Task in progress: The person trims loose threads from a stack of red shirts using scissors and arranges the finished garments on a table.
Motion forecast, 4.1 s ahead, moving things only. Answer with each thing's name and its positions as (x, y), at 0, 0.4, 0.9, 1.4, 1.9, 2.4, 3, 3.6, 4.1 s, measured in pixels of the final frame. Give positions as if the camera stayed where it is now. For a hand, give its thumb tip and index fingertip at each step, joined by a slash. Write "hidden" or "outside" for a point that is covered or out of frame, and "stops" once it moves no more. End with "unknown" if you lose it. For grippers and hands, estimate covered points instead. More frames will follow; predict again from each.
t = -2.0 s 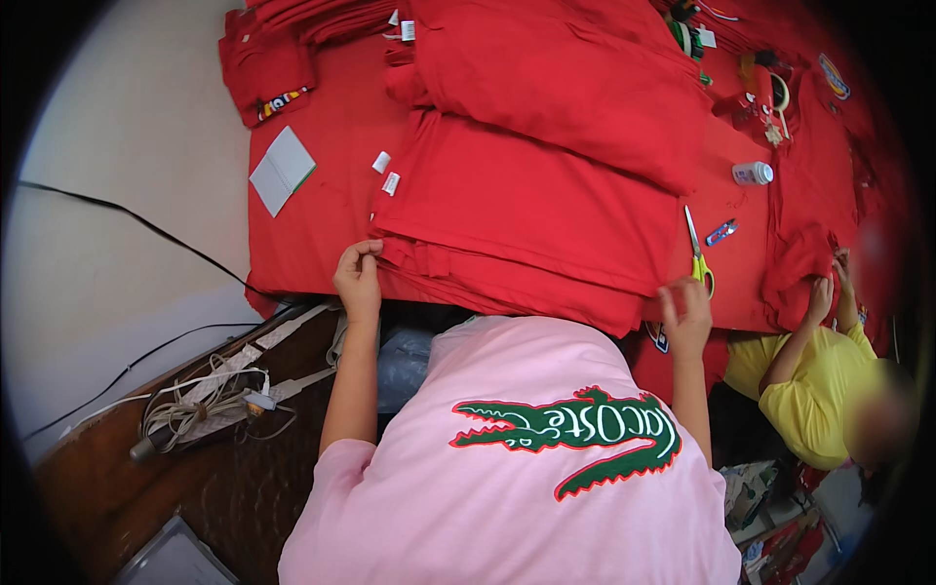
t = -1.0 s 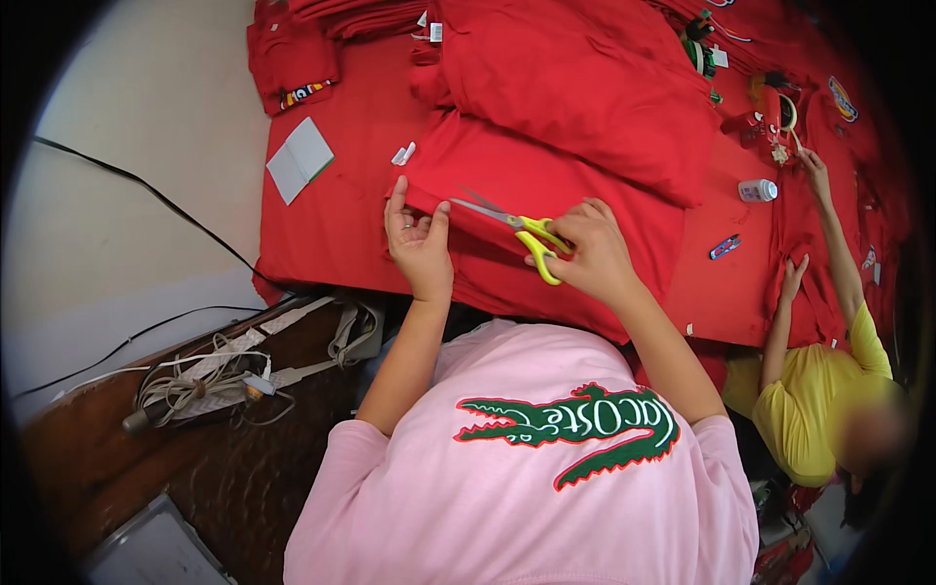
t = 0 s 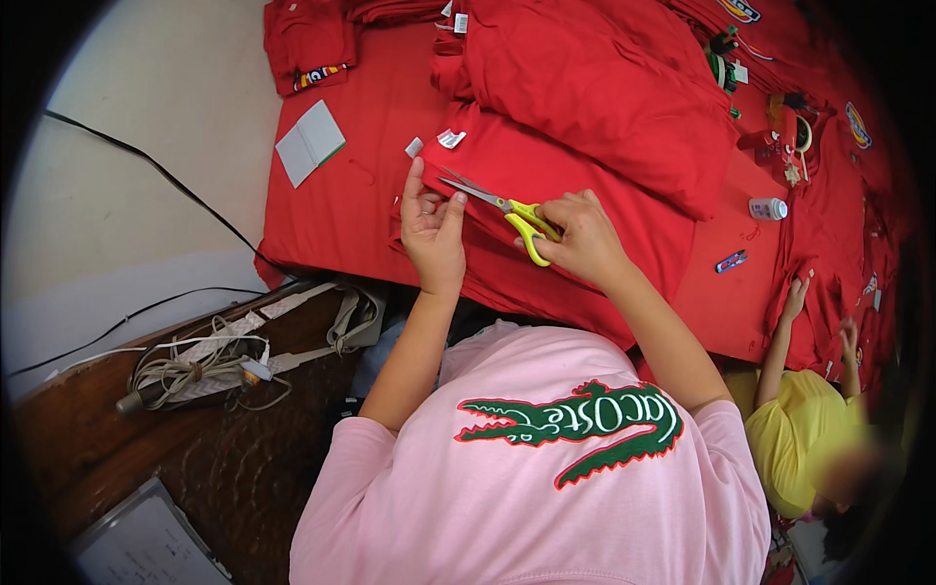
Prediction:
yellow-handled scissors: (512, 209) (509, 202) (528, 192) (716, 295) (722, 283) (722, 283) (722, 283) (723, 282) (711, 304)
red shirt: (567, 178) (565, 178) (567, 181) (554, 214) (544, 207) (597, 105) stops
left hand: (463, 196)/(418, 161) (474, 199)/(417, 158) (471, 209)/(409, 164) (406, 214)/(398, 194) (379, 198)/(378, 198) outside (487, 216)/(494, 205) (541, 245)/(541, 239) (601, 267)/(598, 269)
right hand: (529, 243)/(546, 227) (527, 235)/(542, 220) (542, 226)/(559, 221) (704, 313)/(713, 317) (662, 308)/(668, 298) (781, 196)/(786, 187) (665, 268)/(671, 273) (694, 301)/(701, 305) (705, 327)/(710, 327)

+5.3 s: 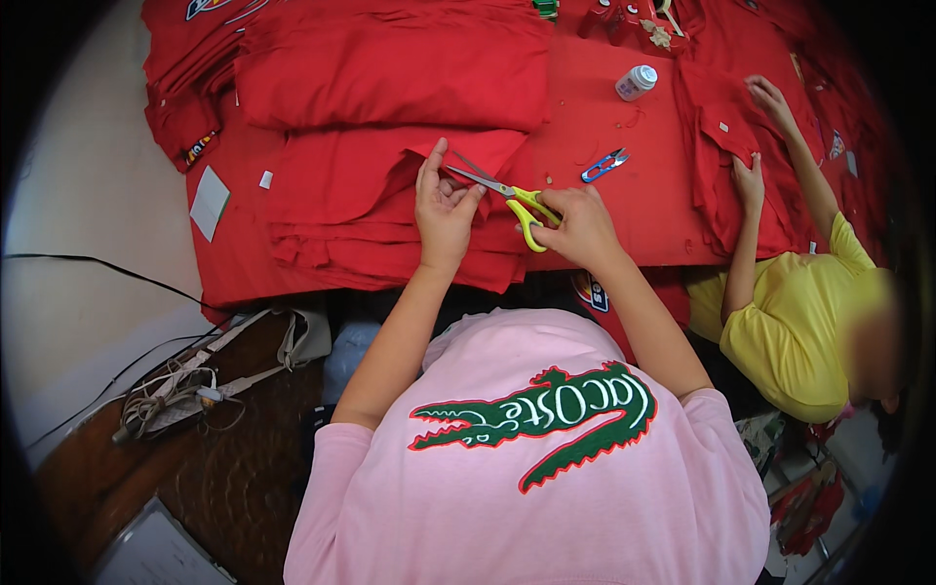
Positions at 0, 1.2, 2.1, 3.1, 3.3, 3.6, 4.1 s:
yellow-handled scissors: (513, 196) (518, 195) (519, 164) (523, 167) (541, 173) (543, 174) (568, 177)
left hand: (481, 190)/(445, 141) (472, 189)/(432, 145) (355, 186)/(355, 172) (260, 203)/(248, 186) (249, 206)/(233, 197) (263, 213)/(228, 202) (263, 205)/(240, 195)
right hand: (527, 229)/(546, 218) (524, 223)/(539, 214) (491, 203)/(500, 194) (501, 206)/(510, 198) (515, 209)/(523, 200) (520, 211)/(530, 199) (551, 207)/(559, 196)

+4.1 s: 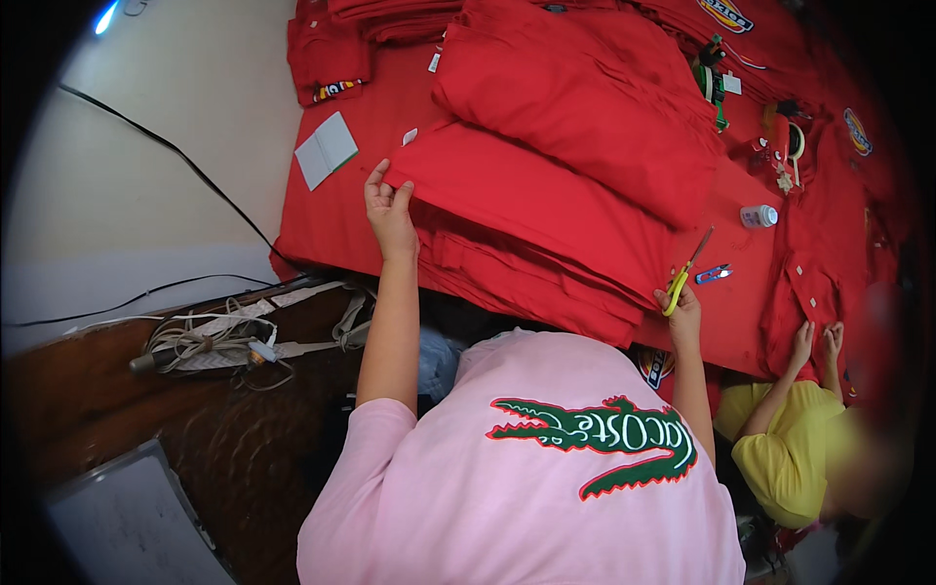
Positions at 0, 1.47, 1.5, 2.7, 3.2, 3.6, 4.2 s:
yellow-handled scissors: (684, 273) (478, 186) (478, 187) (724, 258) (688, 245) (756, 243) (667, 289)
red shirt: (534, 205) (522, 176) (522, 176) (547, 207) (548, 209) (572, 125) (572, 125)
red shirt: hidden hidden hidden hidden hidden (574, 239) (552, 229)
left hand: (410, 182)/(387, 160) (440, 181)/(383, 141) (440, 181)/(383, 141) (407, 182)/(398, 171) (392, 142)/(397, 153) (546, 200)/(548, 187) (573, 290)/(581, 283)
right hand: (658, 290)/(666, 284) (491, 217)/(507, 203) (490, 216)/(507, 204) (690, 259)/(697, 261) (676, 277)/(677, 273) (729, 255)/(724, 252) (643, 313)/(649, 308)

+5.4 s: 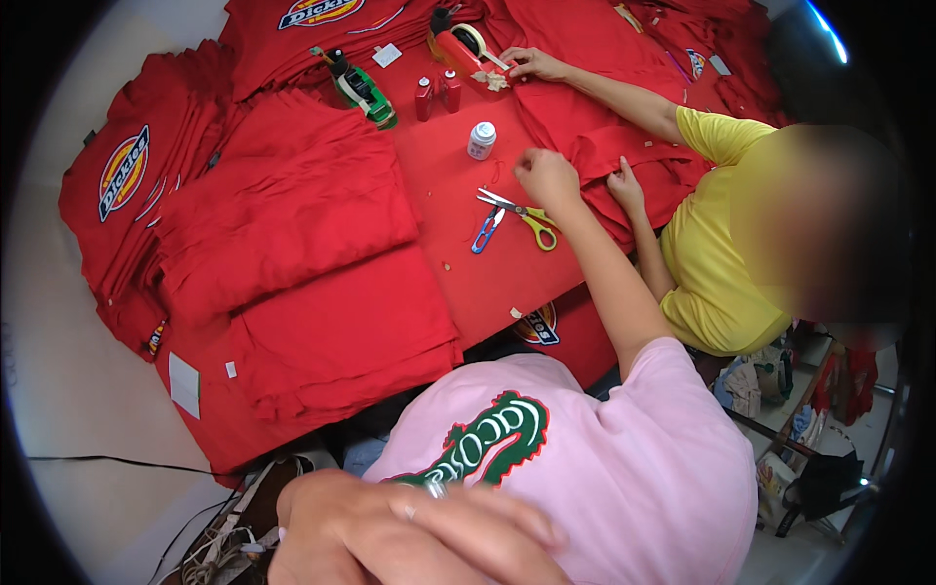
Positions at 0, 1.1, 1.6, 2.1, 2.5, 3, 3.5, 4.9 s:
small piece of masking tape: hidden hidden hidden hidden hidden (488, 75) (506, 82) (448, 309)
left hand: outside (330, 322)/(342, 332) stops
right hand: (519, 167)/(525, 164) (504, 121)/(509, 121) (509, 141)/(516, 136) (497, 131)/(500, 132) (484, 71)/(490, 71) (489, 74)/(496, 60) (509, 80)/(522, 71) (447, 304)/(451, 295)

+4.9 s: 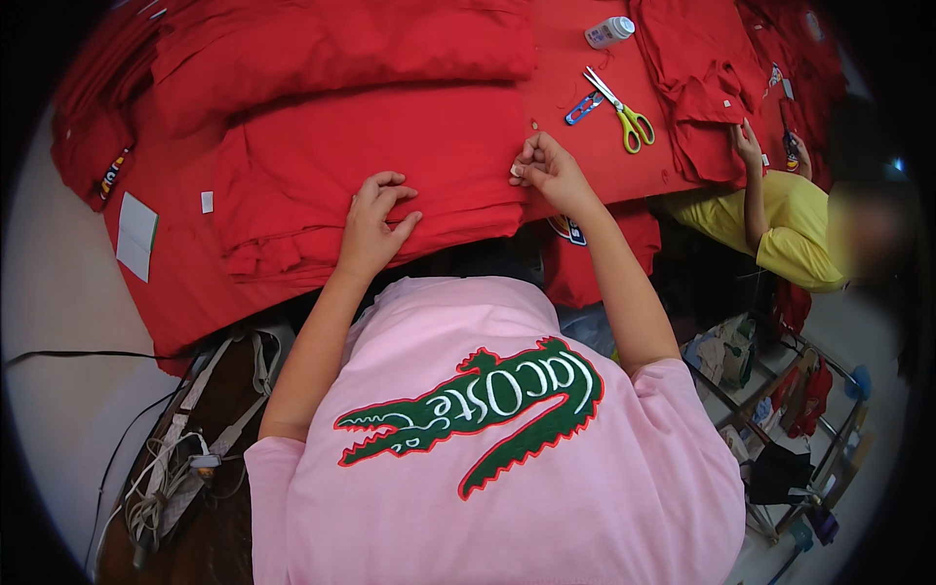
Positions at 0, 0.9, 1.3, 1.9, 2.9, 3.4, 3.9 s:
red shirt: (380, 158) (380, 158) (357, 162) (358, 145) (356, 63) stops
small piece of masking tape: (516, 174) (494, 177) (506, 160) hidden hidden hidden hidden
left hand: (413, 215)/(409, 195) (402, 226)/(395, 212) (390, 216)/(393, 195) (192, 214)/(193, 206) (237, 8)/outside (288, 88)/(270, 45) (321, 250)/(302, 215)
right hand: (515, 168)/(524, 159) (531, 173)/(542, 148) (544, 166)/(539, 157) (561, 140)/(556, 137) outside (420, 167)/(419, 155) (520, 234)/(524, 230)

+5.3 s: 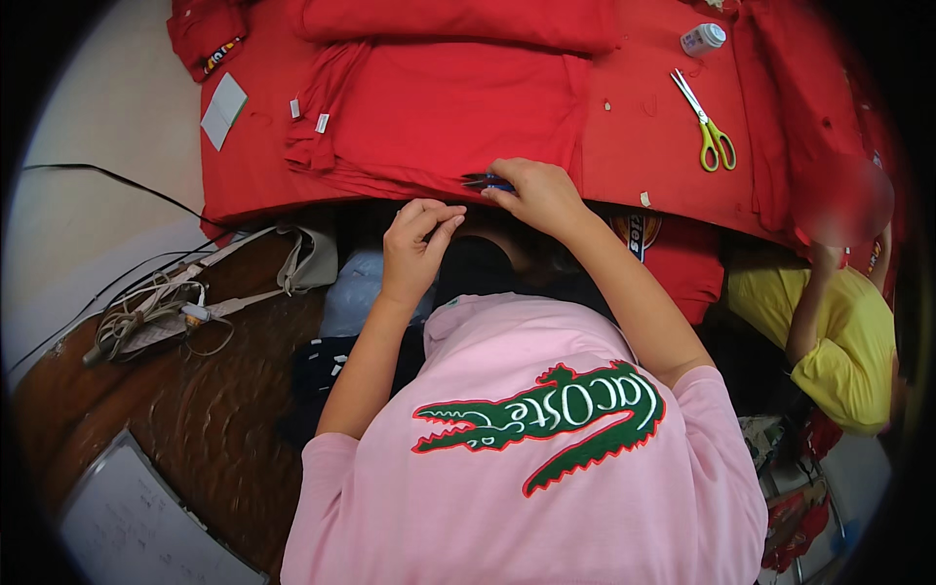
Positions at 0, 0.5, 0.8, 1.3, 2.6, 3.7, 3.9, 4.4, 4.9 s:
yellow-handled scissors: (706, 124) (706, 124) (706, 124) (706, 124) (706, 124) (522, 117) (366, 122) (324, 122) (338, 119)
blue thread snips: (490, 181) (469, 177) (507, 128) (468, 172) (641, 143) (592, 108) stops
red shirt: (453, 117) (453, 117) (453, 117) (453, 117) (442, 122) (429, 117) (415, 90) (392, 78) (398, 80)
left hand: (459, 220)/(460, 211) (464, 218)/(464, 208) (459, 242)/(461, 229) (427, 169)/(424, 166) (279, 158)/(286, 158) (306, 153)/(293, 147) (300, 137)/(272, 120) (300, 127)/(262, 109) (284, 122)/(262, 110)
right hand: (489, 192)/(496, 177) (469, 185)/(481, 177) (506, 138)/(498, 145) (458, 181)/(473, 177) (634, 149)/(646, 138) (520, 142)/(529, 139) (396, 149)/(414, 128) (363, 142)/(373, 123) (371, 143)/(387, 125)

